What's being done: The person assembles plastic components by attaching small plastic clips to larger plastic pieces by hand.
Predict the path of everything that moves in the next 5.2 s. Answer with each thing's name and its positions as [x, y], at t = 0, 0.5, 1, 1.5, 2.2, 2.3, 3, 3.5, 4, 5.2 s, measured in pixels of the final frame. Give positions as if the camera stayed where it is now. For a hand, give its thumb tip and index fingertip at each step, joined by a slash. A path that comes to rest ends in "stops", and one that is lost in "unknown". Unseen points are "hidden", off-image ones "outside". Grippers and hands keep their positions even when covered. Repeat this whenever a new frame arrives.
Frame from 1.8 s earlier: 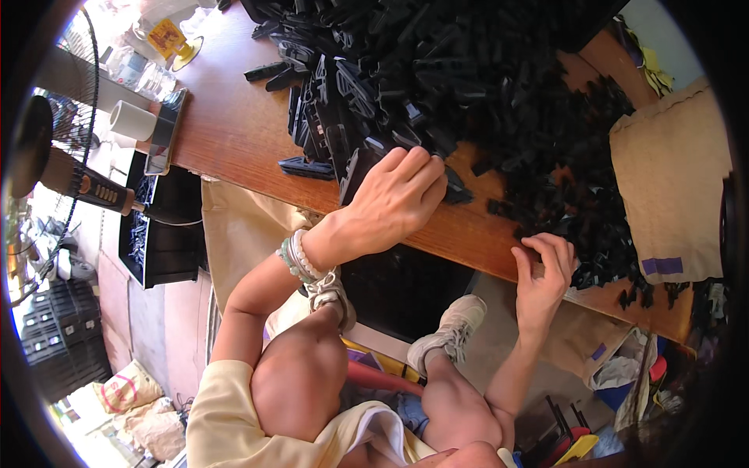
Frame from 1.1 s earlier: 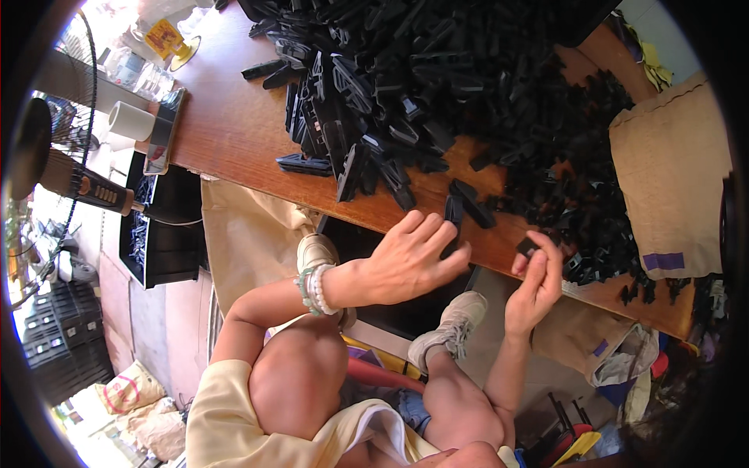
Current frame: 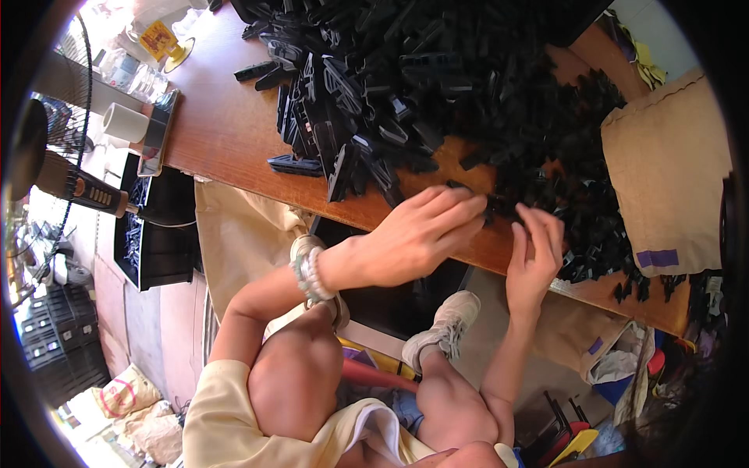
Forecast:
long black plastic piece: [470, 199] [459, 229] [459, 237] [443, 249] hidden hidden hidden hidden hidden hidden
small black plastic clip: [514, 214] [501, 238] [481, 244] [459, 252] hidden hidden hidden hidden hidden hidden
long black plastic piece: [384, 179] [384, 179] [384, 179] [384, 179] [448, 228] [451, 232] [448, 239] [442, 245] hidden hidden
small black plastic clip: hidden hidden hidden hidden [506, 213] [511, 224] [479, 243] [458, 247] hidden hidden
long black plastic piece: hidden hidden hidden hidden [405, 181] [405, 181] [405, 181] [405, 181] [407, 183] [450, 236]
small black plastic clip: hidden hidden hidden hidden hidden hidden [540, 236] [540, 236] [537, 235] [483, 244]
left hand: [454, 245]/[469, 222] [438, 238]/[446, 219] [433, 241]/[443, 222] [428, 247]/[441, 222] [419, 235]/[432, 222] [424, 248]/[438, 234] [427, 248]/[435, 229] [429, 253]/[438, 232] [428, 235]/[429, 204] [434, 243]/[441, 221]
right hand: [509, 227]/[514, 216] [498, 245]/[508, 227] [481, 256]/[486, 234] [470, 252]/[472, 234] [500, 228]/[510, 222] [511, 233]/[511, 218] [476, 255]/[479, 230] [457, 262]/[460, 236] [532, 243]/[536, 232] [473, 250]/[481, 230]

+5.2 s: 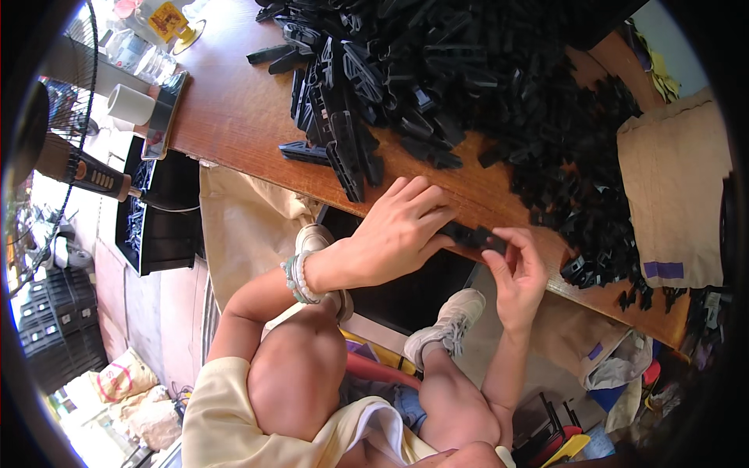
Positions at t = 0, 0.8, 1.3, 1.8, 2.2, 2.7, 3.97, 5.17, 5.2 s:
small black plastic clip: [495, 243] [468, 232] hidden hidden hidden hidden hidden hidden hidden
long black plastic piece: [431, 153] [431, 153] [445, 176] [457, 197] [466, 213] [474, 233] hidden hidden hidden
small black plastic clip: hidden hidden [540, 220] [549, 236] [534, 223] [502, 240] hidden hidden hidden
left hand: [445, 240]/[454, 218] [438, 233]/[448, 212] [439, 215]/[461, 193] [482, 207]/[466, 192] [483, 199]/[464, 188] [453, 238]/[458, 218] [433, 184]/[455, 150] [437, 240]/[450, 221] [436, 239]/[450, 220]
right hand: [484, 249]/[493, 229] [467, 244]/[473, 226] [538, 232]/[542, 221] [559, 238]/[549, 215] [540, 229]/[536, 205] [496, 251]/[502, 228] [521, 190]/[526, 170] [485, 257]/[497, 236] [486, 258]/[495, 236]

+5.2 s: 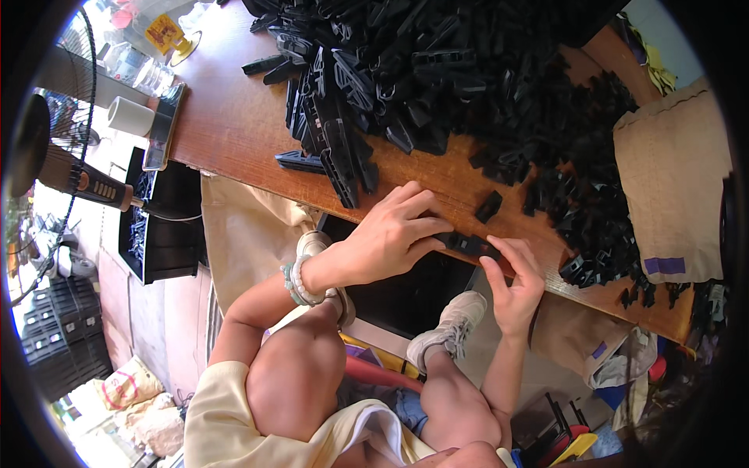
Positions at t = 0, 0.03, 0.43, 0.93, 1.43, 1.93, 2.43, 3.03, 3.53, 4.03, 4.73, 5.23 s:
long black plastic piece: [460, 242] [460, 242] [459, 241] [452, 260] hidden hidden hidden hidden hidden hidden hidden hidden
small black plastic clip: [487, 249] [487, 250] [480, 251] [464, 274] hidden hidden hidden hidden hidden hidden hidden hidden
long black plastic piece: hidden hidden hidden hidden [424, 174] [458, 232] [457, 230] hidden hidden hidden hidden hidden
small black plastic clip: [488, 207] [488, 207] [488, 207] [488, 207] [494, 215] [484, 241] [472, 232] hidden hidden hidden hidden hidden
long black plastic piece: hidden hidden hidden hidden hidden hidden hidden hidden [442, 225] [464, 237] hidden hidden
small black plastic clip: hidden hidden hidden hidden hidden hidden hidden [491, 184] [504, 224] [489, 243] hidden hidden
long black plastic piece: hidden hidden hidden hidden hidden hidden hidden hidden [461, 198] [461, 198] [464, 188] [456, 219]
left hand: [435, 245]/[448, 226] [434, 244]/[447, 225] [432, 244]/[447, 225] [438, 260]/[453, 228] [414, 208]/[437, 189] [431, 240]/[448, 219] [437, 240]/[446, 220] [413, 174]/[415, 148] [435, 227]/[444, 206] [437, 239]/[449, 222] [468, 234]/[482, 205] [440, 235]/[448, 213]
right hand: [484, 261]/[495, 239] [485, 261]/[493, 240] [480, 264]/[488, 242] [474, 257]/[475, 237] [497, 224]/[501, 200] [479, 249]/[479, 221] [468, 244]/[461, 218] [494, 197]/[496, 188] [498, 235]/[505, 215] [491, 257]/[497, 235] [529, 199]/[533, 194] [544, 216]/[540, 203]

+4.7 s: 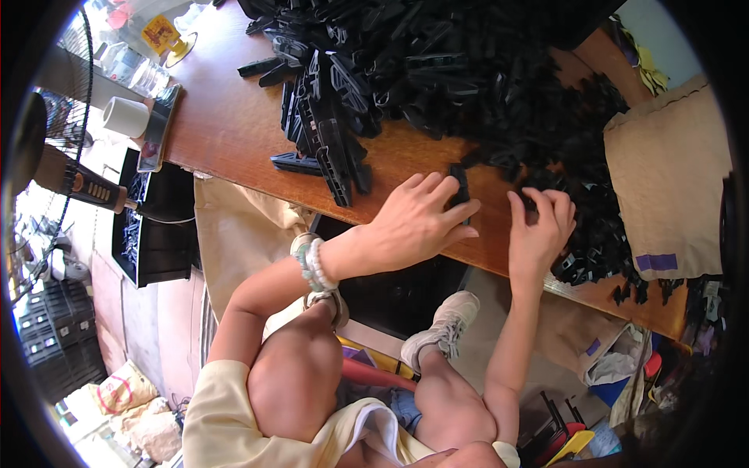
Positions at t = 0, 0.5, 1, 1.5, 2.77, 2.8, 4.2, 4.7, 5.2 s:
long black plastic piece: [459, 187] [451, 217] [451, 224] [451, 229] hidden hidden hidden hidden hidden
small black plastic clip: hidden [517, 205] [505, 217] [525, 207] hidden hidden hidden hidden hidden
small black plastic clip: hidden hidden hidden hidden hidden hidden [488, 216] [466, 217] hidden
small black plastic clip: hidden hidden [490, 199] [490, 199] [490, 199] [490, 199] [490, 199] [490, 199] [468, 181]
left hand: [462, 233]/[476, 204] [434, 234]/[443, 213] [428, 235]/[436, 215] [427, 236]/[436, 216] [442, 243]/[448, 216] [449, 235]/[453, 207] [427, 216]/[431, 194] [432, 223]/[441, 204] [426, 128]/[436, 106]
right hand: [522, 198]/[526, 193] [537, 214]/[533, 201] [513, 227]/[512, 200] [523, 216]/[531, 203] [473, 238]/[477, 222] [479, 233]/[483, 215] [485, 225]/[486, 200] [466, 230]/[464, 206] [487, 196]/[479, 168]

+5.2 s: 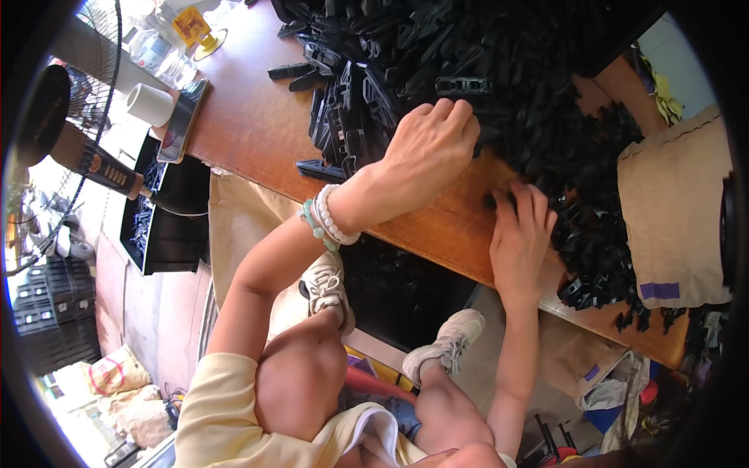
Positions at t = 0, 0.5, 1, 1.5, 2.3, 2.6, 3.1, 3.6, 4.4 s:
long black plastic piece: hidden [453, 235] [461, 250] [461, 252] hidden hidden hidden hidden hidden
small black plastic clip: [491, 201] [501, 234] [499, 247] [476, 257] hidden hidden hidden hidden hidden
long black plastic piece: hidden hidden hidden hidden [518, 189] [477, 244] [487, 252] [493, 256] hidden
small black plastic clip: [540, 232] [540, 232] [540, 232] [540, 232] [552, 240] [552, 252] [503, 260] [513, 263] hidden
left hand: [452, 146]/[464, 125] [455, 247]/[462, 221] [441, 257]/[450, 235] [442, 257]/[453, 238] [498, 232]/[515, 218] [471, 273]/[480, 260] [467, 251]/[479, 234] [470, 253]/[479, 237] [479, 115]/[478, 107]
right hand: [504, 217]/[499, 189] [501, 254]/[493, 232] [495, 255]/[506, 238] [473, 263]/[475, 241] [549, 247]/[562, 232] [559, 260]/[559, 236] [499, 269]/[507, 244] [510, 273]/[515, 252] [529, 212]/[538, 190]

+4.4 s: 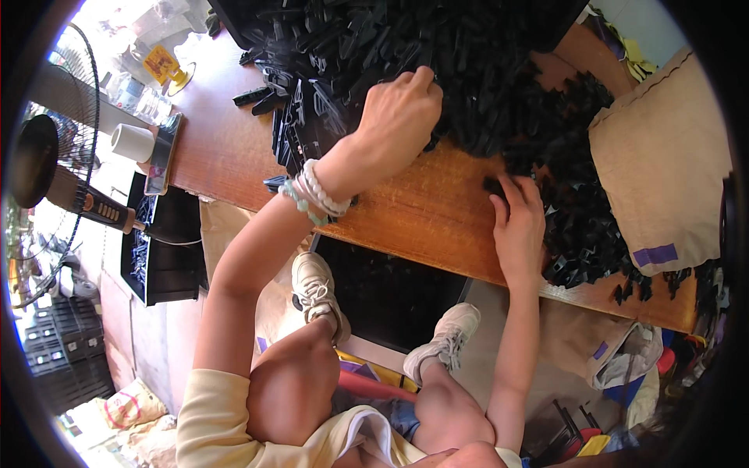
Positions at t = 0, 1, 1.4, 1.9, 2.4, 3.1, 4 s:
long black plastic piece: hidden [443, 241] [443, 242] [424, 253] hidden hidden hidden
small black plastic clip: [493, 185] [481, 236] [463, 245] [444, 261] hidden hidden hidden
left hand: [432, 112]/[429, 105] [424, 252]/[429, 232] [421, 246]/[423, 229] [427, 259]/[426, 230] [447, 142]/[479, 123] [417, 250]/[435, 227] [446, 256]/[447, 235]
right hand: [501, 198]/[507, 176] [482, 251]/[485, 231] [466, 253]/[465, 231] [453, 259]/[448, 239] [576, 224]/[589, 207] [513, 219]/[522, 197] [464, 256]/[476, 243]

